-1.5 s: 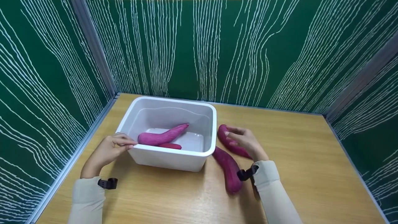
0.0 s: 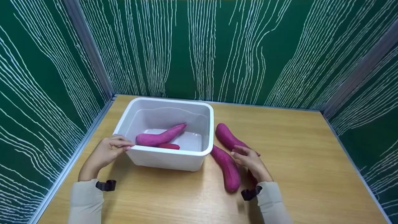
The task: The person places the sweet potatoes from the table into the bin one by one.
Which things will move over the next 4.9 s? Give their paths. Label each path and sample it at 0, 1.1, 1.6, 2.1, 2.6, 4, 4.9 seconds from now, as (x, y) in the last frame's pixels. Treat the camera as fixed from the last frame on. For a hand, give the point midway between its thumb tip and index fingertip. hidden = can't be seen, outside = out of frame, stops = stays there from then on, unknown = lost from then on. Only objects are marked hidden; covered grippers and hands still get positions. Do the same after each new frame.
right hand: (241, 148) (238, 157) stops

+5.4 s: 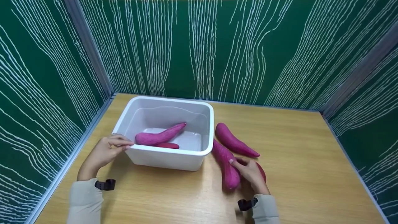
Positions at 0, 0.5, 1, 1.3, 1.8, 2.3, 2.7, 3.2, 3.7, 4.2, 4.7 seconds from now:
wavy purple sweet potato: (228, 162) (231, 158) (232, 154) (232, 151) (232, 147) (233, 140) (234, 136) (233, 132) (232, 128) (229, 124) (224, 122)
right hand: (240, 157) (243, 153) (244, 149) (245, 146) (245, 141) (247, 136) (247, 132) (247, 128) (245, 123) (241, 120) (237, 118)

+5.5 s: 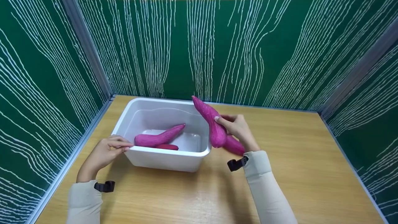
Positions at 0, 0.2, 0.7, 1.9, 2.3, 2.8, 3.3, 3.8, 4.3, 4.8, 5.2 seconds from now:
wavy purple sweet potato: (213, 121) (210, 121) (206, 120) (200, 120) (200, 120) (197, 124) (182, 138) stops
right hand: (225, 116) (222, 116) (218, 115) (212, 115) (212, 115) (212, 115) (213, 116) (213, 117) (215, 118) (221, 119) (227, 121)

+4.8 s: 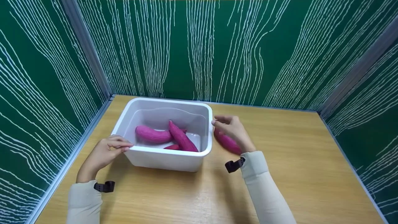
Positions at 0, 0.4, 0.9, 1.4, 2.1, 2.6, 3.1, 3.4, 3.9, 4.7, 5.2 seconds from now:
right hand: (220, 119) (227, 120) (235, 123) (240, 127) (241, 131) (239, 133) (238, 135) (237, 136) stops

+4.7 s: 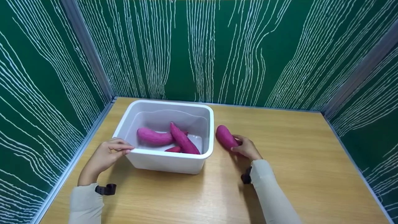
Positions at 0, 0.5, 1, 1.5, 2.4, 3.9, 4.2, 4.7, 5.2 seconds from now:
curved tapered purple sweet potato: (232, 143) (232, 143) (232, 144) (232, 143) (232, 140) (231, 134) (230, 132) (228, 129) (227, 126)
right hand: (240, 141) (240, 140) (240, 140) (240, 140) (241, 138) (239, 129) (238, 127) (235, 123) (234, 119)

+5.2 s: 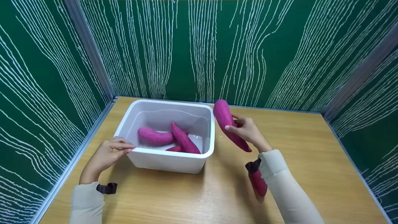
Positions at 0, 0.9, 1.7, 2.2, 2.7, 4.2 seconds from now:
curved tapered purple sweet potato: (228, 126) (221, 118) (211, 112) (205, 110) (198, 110) (187, 113)
right hand: (235, 119) (229, 110) (219, 105) (214, 103) (207, 103) (196, 106)

